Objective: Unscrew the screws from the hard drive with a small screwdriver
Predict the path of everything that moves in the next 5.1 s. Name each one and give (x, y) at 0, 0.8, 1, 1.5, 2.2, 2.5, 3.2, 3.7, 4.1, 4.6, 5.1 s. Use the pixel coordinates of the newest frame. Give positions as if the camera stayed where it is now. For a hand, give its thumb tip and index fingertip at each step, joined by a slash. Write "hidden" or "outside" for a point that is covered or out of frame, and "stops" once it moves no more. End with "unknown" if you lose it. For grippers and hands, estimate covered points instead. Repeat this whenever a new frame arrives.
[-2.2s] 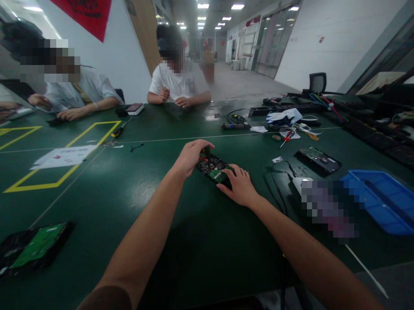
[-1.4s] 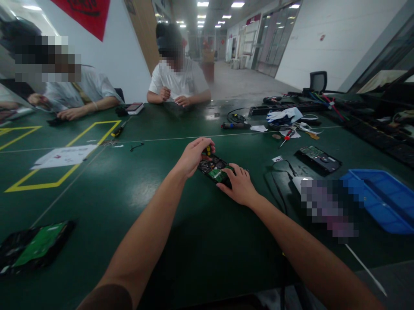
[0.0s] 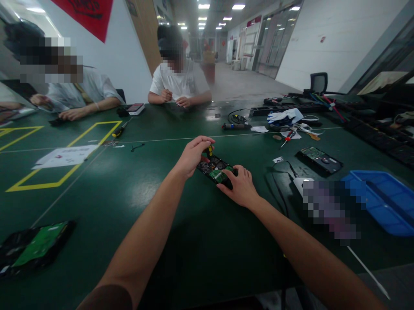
right hand: (220, 184)/(224, 171) (220, 183)/(228, 167) (221, 182)/(228, 166) (221, 181)/(227, 168) (220, 185)/(218, 173) (220, 187)/(215, 176) stops

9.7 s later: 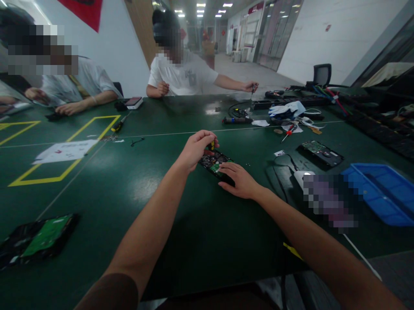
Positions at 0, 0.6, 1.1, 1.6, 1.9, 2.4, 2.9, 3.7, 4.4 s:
right hand: (221, 184)/(217, 171) (222, 174)/(218, 172) (224, 180)/(219, 172) (225, 179)/(218, 172) (226, 178)/(222, 170) (229, 172)/(226, 166) (224, 180)/(222, 166) (223, 180)/(223, 164) (224, 182)/(220, 167)

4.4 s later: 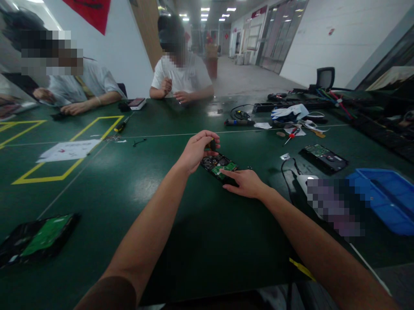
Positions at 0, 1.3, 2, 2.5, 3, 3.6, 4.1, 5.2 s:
left hand: (215, 138)/(218, 138) (220, 140)/(224, 139) (222, 142)/(227, 140) (220, 141)/(222, 138) (215, 139)/(216, 141) (215, 136)/(219, 138) (222, 141)/(225, 142) (218, 139)/(223, 142)

